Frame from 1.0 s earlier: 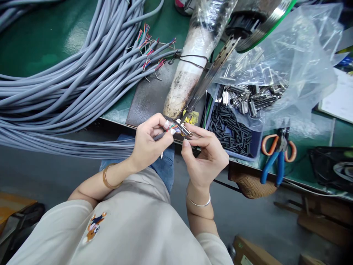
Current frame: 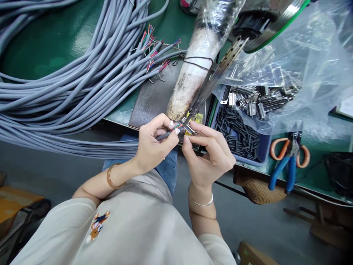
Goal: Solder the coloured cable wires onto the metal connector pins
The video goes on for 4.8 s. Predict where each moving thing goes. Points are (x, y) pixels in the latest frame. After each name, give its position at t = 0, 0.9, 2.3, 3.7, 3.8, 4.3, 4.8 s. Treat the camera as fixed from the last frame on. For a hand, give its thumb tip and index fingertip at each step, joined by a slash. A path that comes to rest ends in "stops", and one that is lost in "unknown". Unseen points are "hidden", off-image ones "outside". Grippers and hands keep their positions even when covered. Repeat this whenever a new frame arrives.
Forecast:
metal pin connector: (189, 127) (182, 127) (183, 128) (182, 128) (183, 128) (186, 134) (180, 139)
grey cable with coloured wires: (167, 134) (166, 136) (167, 136) (167, 132) (167, 133) (168, 138) (164, 140)
left hand: (182, 132)/(170, 135) (179, 132)/(169, 135) (181, 132)/(170, 136) (185, 131)/(171, 133) (182, 132)/(171, 134) (185, 139)/(171, 139) (184, 147)/(169, 136)
right hand: (184, 137)/(185, 140) (182, 138)/(183, 140) (181, 137)/(183, 140) (182, 136)/(184, 142) (182, 137)/(184, 143) (218, 154)/(228, 153) (182, 148)/(185, 152)

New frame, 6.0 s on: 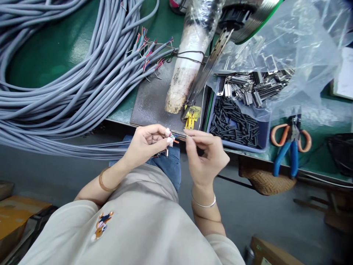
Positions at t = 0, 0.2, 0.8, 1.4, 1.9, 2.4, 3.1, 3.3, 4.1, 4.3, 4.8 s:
metal pin connector: (179, 135) (180, 141) (178, 146) (170, 140) (166, 131) (176, 136) (177, 136) (176, 136) (177, 138) (175, 135) (179, 128)
grey cable with coloured wires: (163, 138) (164, 139) (164, 141) (151, 145) (148, 140) (163, 141) (163, 144) (163, 144) (162, 144) (161, 139) (165, 137)
thin solder wire: hidden (216, 116) (211, 118) hidden hidden hidden hidden hidden hidden (211, 125) hidden
left hand: (181, 145)/(171, 140) (184, 144)/(174, 142) (179, 148)/(176, 146) (155, 146)/(153, 145) (152, 139)/(150, 137) (174, 145)/(170, 140) (173, 149)/(173, 144) (172, 148)/(172, 144) (182, 149)/(171, 143) (178, 144)/(168, 140) (180, 136)/(172, 138)
right hand: (188, 140)/(192, 141) (195, 144)/(199, 137) (220, 134)/(211, 142) (195, 141)/(190, 140) (185, 145)/(181, 143) (176, 143)/(177, 138) (178, 145)/(177, 146) (179, 145)/(179, 145) (183, 145)/(185, 142) (215, 147)/(227, 139) (184, 138)/(186, 139)

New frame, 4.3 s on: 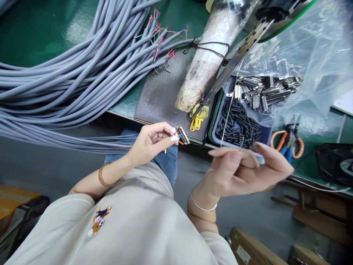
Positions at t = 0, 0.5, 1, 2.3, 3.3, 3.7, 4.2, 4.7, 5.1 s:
metal pin connector: (183, 135) (187, 127) (193, 120) (192, 120) (191, 121) (189, 122) (188, 120) (190, 119) (192, 116)
grey cable with coloured wires: (168, 137) (171, 135) (174, 127) (174, 125) (174, 126) (172, 132) (172, 126) stops
left hand: (187, 144)/(175, 139) (189, 135)/(178, 137) (188, 123)/(182, 129) (186, 121)/(180, 128) (187, 124)/(184, 129) (189, 135)/(182, 131) (186, 126)/(179, 125) (186, 124)/(182, 126) (185, 123)/(183, 126)
right hand: (226, 150)/(243, 143) (190, 137)/(193, 139) (193, 131)/(196, 137) (192, 129)/(195, 133) (190, 129)/(192, 134) (193, 131)/(196, 135) (188, 130)/(190, 133) (189, 128)/(192, 132) (190, 125)/(193, 129)

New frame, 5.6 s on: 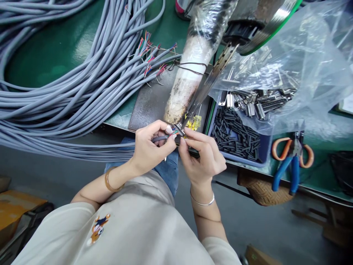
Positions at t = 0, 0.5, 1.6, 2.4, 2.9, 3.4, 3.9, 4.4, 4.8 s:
metal pin connector: (179, 130) (179, 133) (183, 126) (182, 127) (180, 130) (181, 129) (181, 133) (183, 150) (182, 149)
grey cable with coloured wires: (163, 138) (161, 140) (163, 134) (162, 134) (162, 136) (163, 135) (163, 141) (162, 153) (161, 154)
left hand: (175, 136)/(171, 138) (175, 139)/(169, 140) (180, 130)/(168, 132) (178, 131)/(169, 134) (174, 133)/(168, 136) (175, 134)/(171, 137) (179, 140)/(169, 140) (175, 161)/(168, 152) (176, 160)/(172, 157)
right hand: (179, 139)/(181, 143) (189, 141)/(189, 142) (182, 138)/(184, 142) (181, 137)/(184, 141) (180, 139)/(183, 144) (180, 136)/(182, 139) (188, 150)/(191, 153) (185, 146)/(190, 154) (194, 147)/(193, 152)

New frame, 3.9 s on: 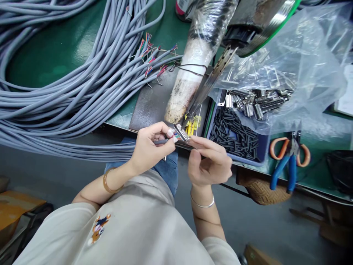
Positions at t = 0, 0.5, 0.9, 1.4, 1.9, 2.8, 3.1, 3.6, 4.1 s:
metal pin connector: (182, 132) (184, 149) (183, 149) (177, 139) (176, 140) (178, 131) (179, 130) (182, 126) (180, 130)
grey cable with coloured wires: (164, 141) (164, 152) (162, 153) (162, 145) (159, 146) (161, 138) (162, 137) (162, 135) (162, 138)
thin solder wire: hidden hidden hidden (220, 135) (208, 124) (208, 113) (209, 111) (209, 106) (209, 105)
left hand: (180, 140)/(170, 139) (176, 160)/(169, 151) (177, 159)/(173, 156) (179, 153)/(166, 147) (171, 156)/(171, 148) (177, 136)/(168, 137) (173, 134)/(170, 136) stops
right hand: (189, 149)/(191, 152) (186, 145)/(190, 153) (195, 147)/(194, 151) (204, 154)/(208, 153) (179, 149)/(178, 155) (181, 143)/(181, 150) (182, 141)/(181, 148) (182, 137)/(182, 143) (183, 141)/(182, 146)

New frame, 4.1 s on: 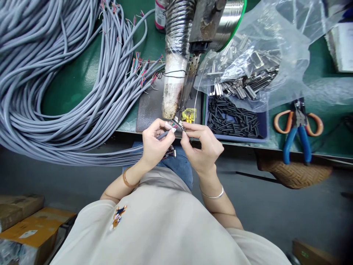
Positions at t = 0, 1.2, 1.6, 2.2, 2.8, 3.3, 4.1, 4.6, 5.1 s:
metal pin connector: (178, 124) (177, 124) (182, 129) (190, 161) (181, 138) (181, 131) (181, 134) (179, 133) (176, 130)
grey cable with coloured wires: (164, 134) (164, 132) (168, 140) (171, 158) (167, 145) (167, 140) (168, 143) (167, 146) (164, 139)
thin solder wire: (196, 99) (194, 96) (196, 99) (232, 96) (229, 99) (199, 110) (194, 108) (195, 108) (198, 111)
small black sleeve tube: hidden hidden hidden hidden (235, 118) (189, 137) (183, 139) (177, 143) (180, 140)
left hand: (174, 130)/(171, 131) (172, 130)/(173, 132) (171, 142)/(184, 136) (185, 164)/(179, 165) (181, 147)/(176, 144) (183, 140)/(176, 139) (185, 147)/(177, 142) (175, 151)/(177, 143) (180, 145)/(171, 139)
right hand: (183, 133)/(182, 137) (180, 132)/(178, 136) (191, 130)/(192, 132) (229, 113)/(235, 122) (232, 120)/(232, 119) (194, 137)/(191, 139) (188, 136)/(186, 139) (180, 142)/(177, 145) (197, 140)/(200, 139)

